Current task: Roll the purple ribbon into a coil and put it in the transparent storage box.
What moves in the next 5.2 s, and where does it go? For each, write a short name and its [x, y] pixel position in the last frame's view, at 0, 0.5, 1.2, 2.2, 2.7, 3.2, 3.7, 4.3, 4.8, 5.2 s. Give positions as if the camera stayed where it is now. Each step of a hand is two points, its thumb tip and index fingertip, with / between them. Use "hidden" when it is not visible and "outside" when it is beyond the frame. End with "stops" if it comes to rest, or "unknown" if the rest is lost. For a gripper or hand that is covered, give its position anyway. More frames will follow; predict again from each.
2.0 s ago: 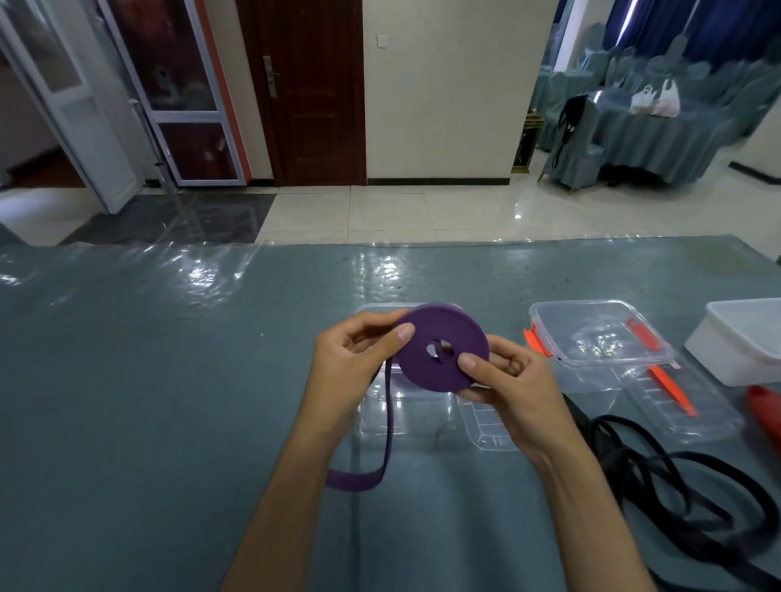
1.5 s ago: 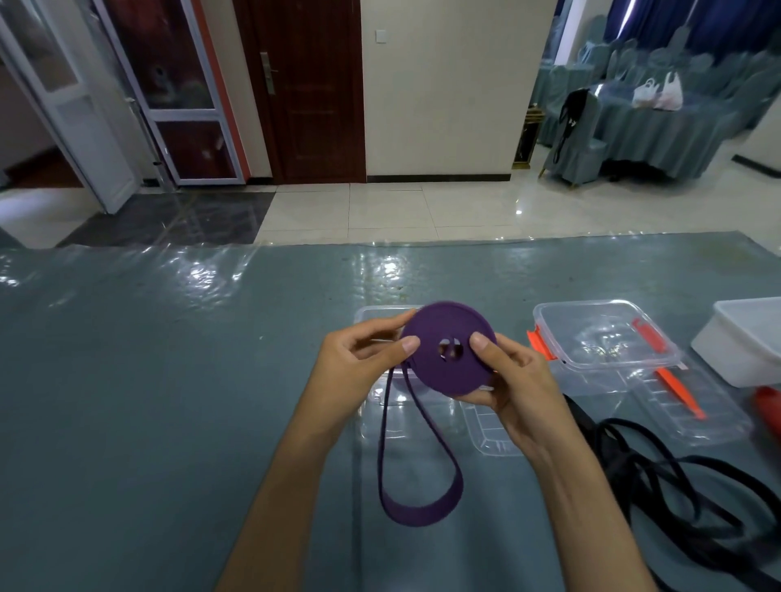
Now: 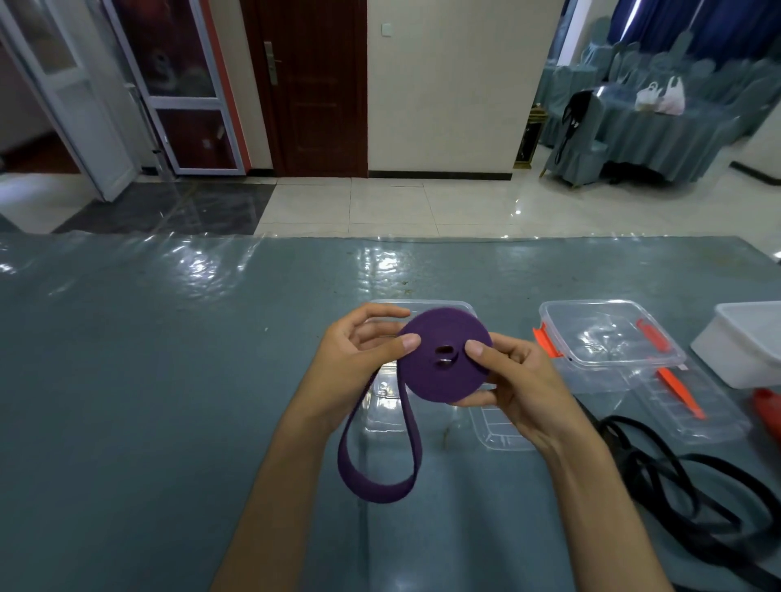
purple ribbon: [444, 355] [448, 333] [425, 328] [436, 335] [451, 334] [456, 358] [479, 357] [463, 355] [439, 328] [428, 326]
left hand: [419, 336]/[410, 314] [418, 326]/[413, 304] [396, 318]/[389, 299] [402, 330]/[392, 313] [421, 340]/[405, 321] [421, 360]/[409, 348] [440, 370]/[421, 372] [437, 374]/[415, 357] [418, 329]/[400, 317] [410, 317]/[399, 315]
right hand: [463, 346]/[448, 339] [468, 333]/[459, 322] [440, 345]/[430, 329] [453, 333]/[446, 324] [467, 340]/[458, 329] [467, 374]/[465, 357] [482, 376]/[487, 362] [490, 358]/[480, 345] [465, 330]/[464, 318] [444, 328]/[446, 327]

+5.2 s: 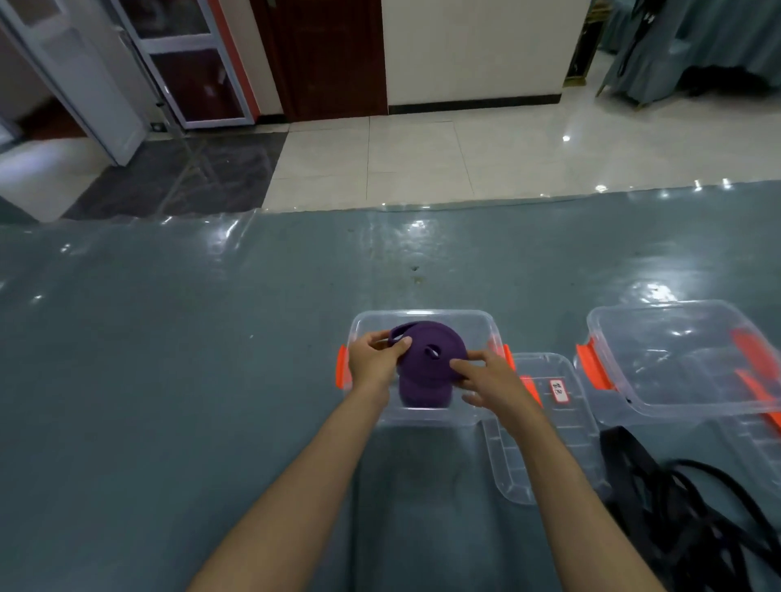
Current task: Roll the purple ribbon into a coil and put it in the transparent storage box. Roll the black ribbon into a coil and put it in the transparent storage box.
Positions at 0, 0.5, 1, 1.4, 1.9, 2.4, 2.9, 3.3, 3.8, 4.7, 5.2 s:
purple ribbon: [431, 354] [427, 372] stops
black ribbon: [683, 519] [683, 519] [683, 519] [683, 519] [683, 519] [676, 542] [679, 552] [688, 550] [689, 530] [708, 546] [747, 555]
left hand: [408, 343]/[395, 336] [410, 359]/[403, 354] [402, 361]/[400, 353] [418, 411]/[419, 394] [534, 557]/[534, 530] outside/[615, 579] [723, 568]/[731, 552] outside outside outside outside
right hand: [451, 363]/[454, 361] [442, 375]/[445, 381] [443, 371]/[446, 369] [498, 431]/[496, 417] outside/[666, 583] outside outside [749, 553]/[749, 464] [727, 533]/[746, 542] outside outside

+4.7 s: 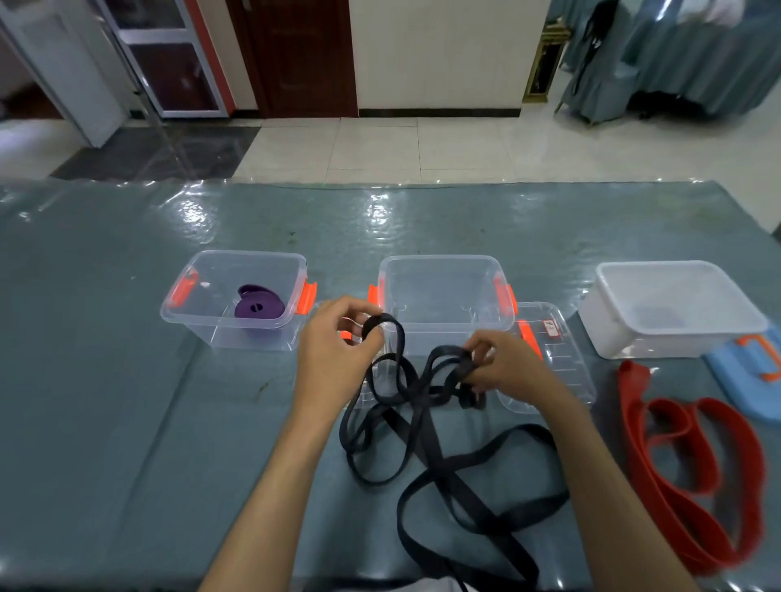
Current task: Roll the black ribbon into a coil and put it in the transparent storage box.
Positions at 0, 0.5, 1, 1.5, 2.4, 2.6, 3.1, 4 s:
black ribbon: [427, 433] [419, 424] [432, 412] [436, 411] [437, 402] [435, 404] [430, 401] [465, 293]
left hand: [381, 328]/[381, 314] [403, 316]/[406, 303] [454, 315]/[452, 293] [465, 306]/[457, 292] [473, 304]/[479, 289] [481, 292]/[481, 281] [473, 298]/[467, 276] [480, 283]/[477, 263]
right hand: [459, 377]/[467, 362] [437, 337]/[430, 321] [472, 317]/[471, 297] [479, 297]/[479, 278] [503, 287]/[496, 293] [500, 285]/[491, 296] [487, 289]/[478, 293] [497, 288]/[503, 276]

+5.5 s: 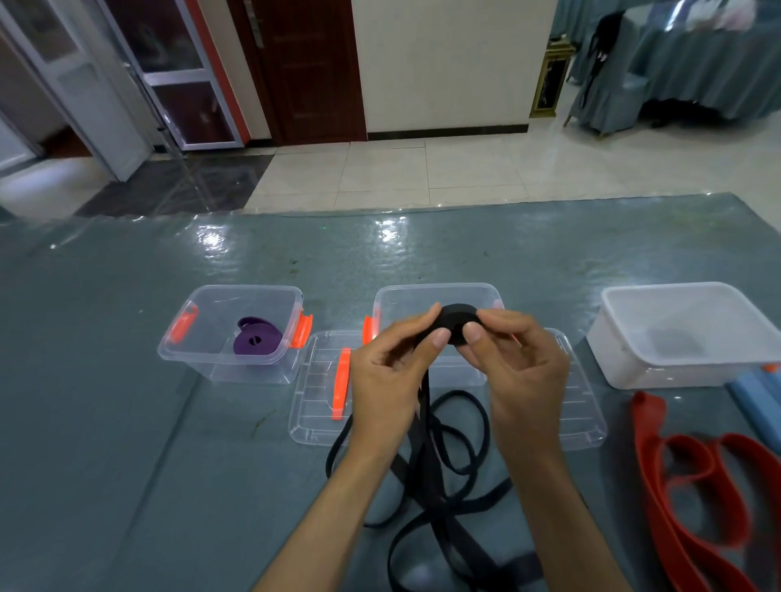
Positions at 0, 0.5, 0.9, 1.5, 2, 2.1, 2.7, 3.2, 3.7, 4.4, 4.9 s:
black ribbon: [456, 325] [446, 324] [438, 330] [447, 340] [455, 331] [452, 330] [449, 343] [449, 332] [457, 337] [438, 337] [439, 332]
left hand: [442, 330]/[437, 303] [438, 325]/[430, 298] [420, 333]/[419, 313] [434, 344]/[426, 322] [441, 334]/[437, 311] [439, 330]/[436, 305] [442, 336]/[432, 321] [435, 327]/[421, 317] [442, 339]/[432, 319] [431, 334]/[419, 306] [423, 324]/[412, 307]
right hand: [470, 328]/[478, 319] [461, 323]/[469, 326] [445, 332]/[454, 332] [462, 331]/[471, 328] [465, 329]/[481, 321] [463, 332]/[474, 318] [460, 328]/[475, 324] [466, 323]/[476, 308] [472, 314]/[479, 311] [453, 329]/[467, 326] [450, 318]/[465, 314]

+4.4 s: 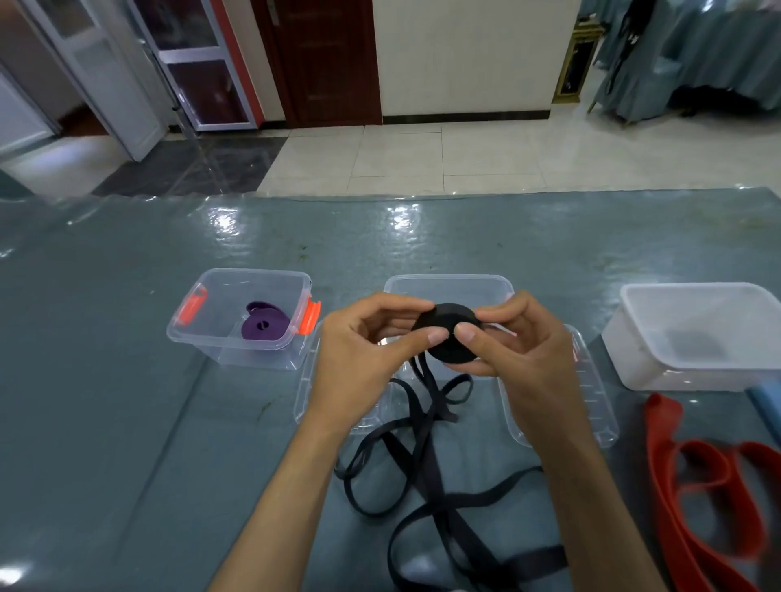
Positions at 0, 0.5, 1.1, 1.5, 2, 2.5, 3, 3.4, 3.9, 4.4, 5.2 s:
black ribbon: [449, 333] [450, 328] [441, 336] [451, 316] [438, 299] [433, 321] [457, 320] [464, 324] [454, 327] [451, 336] [455, 318]
left hand: [441, 330]/[431, 300] [434, 319]/[422, 300] [430, 325]/[418, 304] [428, 322]/[434, 284] [425, 291]/[417, 259] [415, 306]/[407, 287] [430, 324]/[427, 286] [440, 321]/[438, 297] [430, 324]/[421, 285] [433, 321]/[420, 291] [432, 302]/[422, 283]
right hand: [465, 325]/[480, 323] [463, 314]/[479, 310] [456, 323]/[466, 310] [471, 311]/[490, 290] [467, 303]/[485, 301] [453, 316]/[469, 302] [476, 312]/[492, 285] [478, 312]/[502, 296] [477, 314]/[494, 320] [468, 327]/[496, 319] [469, 323]/[512, 310]

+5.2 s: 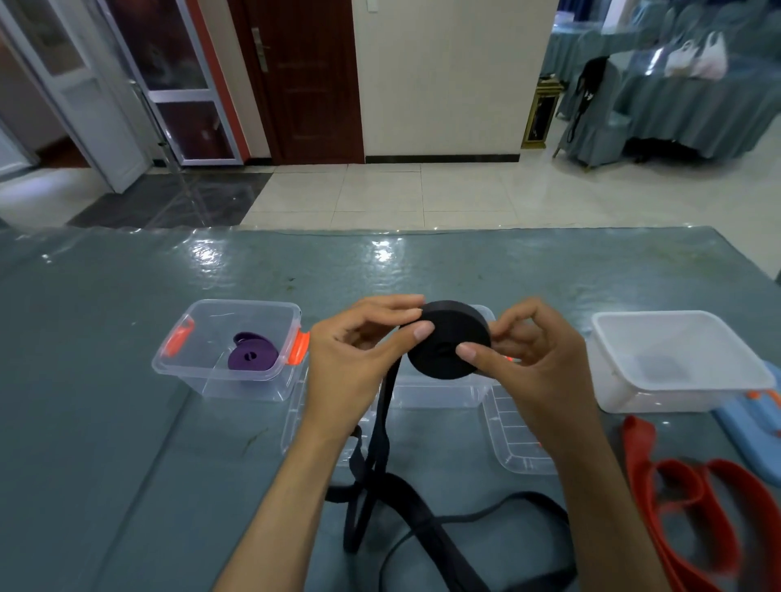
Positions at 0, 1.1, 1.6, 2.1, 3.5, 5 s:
black ribbon: [447, 341] [440, 338] [433, 351] [446, 351] [433, 355] [423, 372]
left hand: [425, 327]/[417, 310] [413, 331]/[399, 310] [408, 336]/[394, 314] [420, 351]/[413, 318] [407, 352]/[407, 326] [410, 358]/[402, 332]
right hand: [459, 345]/[496, 333] [471, 329]/[492, 337] [463, 336]/[480, 336] [468, 344]/[489, 328] [446, 342]/[464, 337] [433, 362]/[438, 334]

